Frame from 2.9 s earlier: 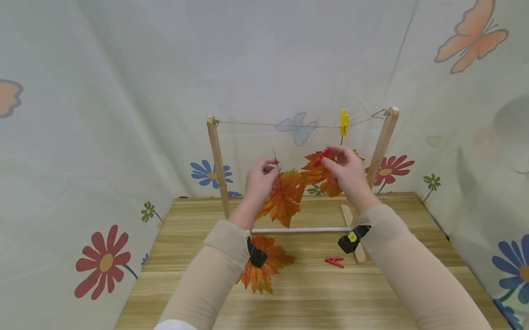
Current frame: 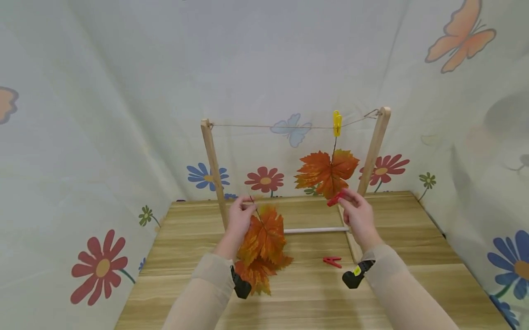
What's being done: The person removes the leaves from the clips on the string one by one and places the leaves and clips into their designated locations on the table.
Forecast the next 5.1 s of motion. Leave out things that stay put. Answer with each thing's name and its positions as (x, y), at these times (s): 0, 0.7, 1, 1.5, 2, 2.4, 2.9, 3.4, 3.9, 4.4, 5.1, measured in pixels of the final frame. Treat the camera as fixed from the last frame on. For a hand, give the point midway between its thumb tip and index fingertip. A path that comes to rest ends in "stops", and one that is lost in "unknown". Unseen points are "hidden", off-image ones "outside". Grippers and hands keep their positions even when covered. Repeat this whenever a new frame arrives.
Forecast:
orange maple leaf: (264, 235) (262, 244) (260, 249) (255, 256) (253, 259) (252, 261) (253, 265) (255, 268) stops
red clothespin: (336, 199) (337, 210) (338, 214) (337, 223) (337, 230) (336, 236) (336, 245) (337, 253) (336, 256) (335, 264) (335, 270)
left hand: (251, 201) (245, 208) (241, 213) (235, 220) (230, 225) (226, 229) (223, 237) (223, 244) (221, 251) stops
right hand: (334, 192) (335, 203) (336, 208) (336, 217) (335, 225) (334, 231) (333, 239) (334, 245) (333, 250) (334, 257) (335, 266)

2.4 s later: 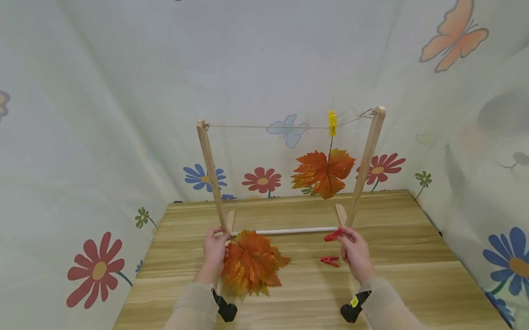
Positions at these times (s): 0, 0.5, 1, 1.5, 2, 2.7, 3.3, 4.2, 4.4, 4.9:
red clothespin: (333, 236) (333, 244) (334, 252) (333, 256) (333, 264) (333, 269) stops
left hand: (223, 230) (221, 238) (220, 245) (218, 252) (219, 254) (218, 254) (220, 254) (219, 252) (221, 248) (224, 241)
right hand: (331, 230) (331, 239) (332, 245) (331, 250) (332, 257) (332, 265) (334, 267) (335, 265) (337, 261) (340, 253)

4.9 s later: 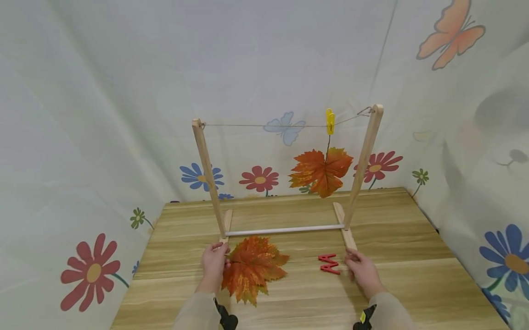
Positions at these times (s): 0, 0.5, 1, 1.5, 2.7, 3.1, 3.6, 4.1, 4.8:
left hand: (221, 241) (226, 229) (231, 218) (234, 208) (239, 193) (243, 188) (248, 184) (255, 175) (264, 167)
right hand: (338, 251) (340, 243) (342, 230) (344, 220) (345, 200) (345, 195) (344, 187) (343, 180) (345, 169)

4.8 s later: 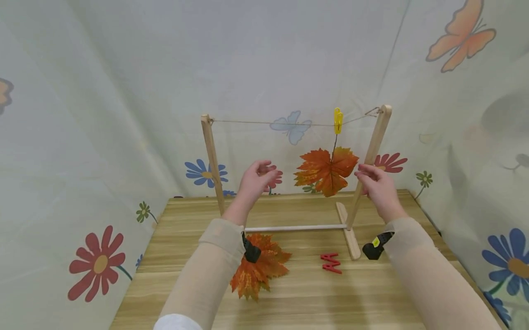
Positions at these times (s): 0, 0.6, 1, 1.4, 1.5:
left hand: (270, 165) (274, 160) (280, 157) (287, 153) (289, 153)
right hand: (350, 169) (348, 159) (346, 149) (343, 139) (343, 138)

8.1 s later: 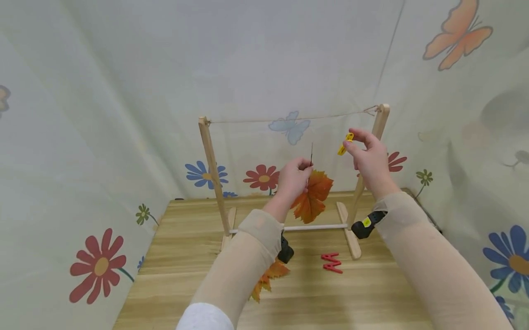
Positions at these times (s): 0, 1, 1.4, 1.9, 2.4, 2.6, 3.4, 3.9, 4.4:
orange maple leaf: (312, 195) (299, 211) (294, 215) (288, 218) (280, 223) (277, 225) (268, 231) (265, 237) (261, 243)
yellow clothespin: (345, 144) (341, 165) (338, 177) (338, 185) (337, 193) (338, 196) (341, 198) (340, 202) (338, 207)
left hand: (308, 166) (292, 183) (286, 186) (280, 188) (271, 193) (269, 194) (256, 200) (248, 206) (240, 212)
right hand: (339, 135) (337, 160) (335, 171) (336, 180) (336, 189) (336, 190) (339, 197) (338, 202) (336, 206)

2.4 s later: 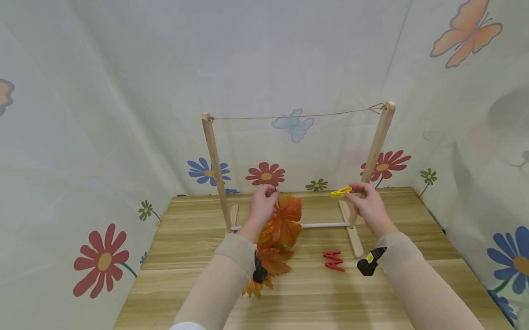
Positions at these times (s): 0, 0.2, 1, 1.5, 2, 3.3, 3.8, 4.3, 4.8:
orange maple leaf: (282, 221) (280, 222) (270, 229) (267, 235) (263, 240) (252, 252) (252, 257) (253, 260) (254, 263)
yellow clothespin: (341, 192) (341, 194) (344, 197) (343, 201) (341, 206) (339, 216) (338, 222) (336, 227) (333, 237)
left hand: (274, 190) (272, 192) (259, 197) (250, 204) (242, 209) (218, 227) (219, 235) (220, 240) (219, 244)
right hand: (340, 188) (339, 188) (342, 195) (341, 200) (338, 205) (337, 216) (337, 221) (334, 226) (332, 236)

